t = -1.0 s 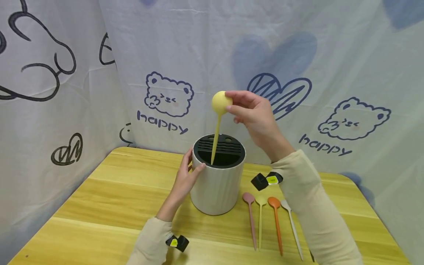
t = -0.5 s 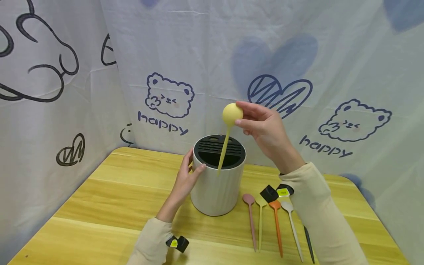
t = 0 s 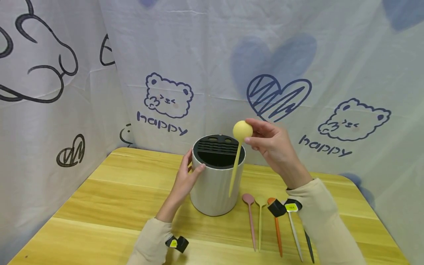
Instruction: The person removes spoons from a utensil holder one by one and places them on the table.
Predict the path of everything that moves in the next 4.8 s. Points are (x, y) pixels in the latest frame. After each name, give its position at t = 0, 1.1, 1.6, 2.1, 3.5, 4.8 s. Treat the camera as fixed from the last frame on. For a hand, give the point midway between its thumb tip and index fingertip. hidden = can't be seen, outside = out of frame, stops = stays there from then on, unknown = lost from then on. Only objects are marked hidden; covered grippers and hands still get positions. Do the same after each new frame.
yellow long-handled spoon: (238, 153) (250, 199) (254, 206) (260, 207) (309, 220) hidden
right hand: (242, 131) (248, 171) (249, 176) (254, 177) (299, 188) unknown

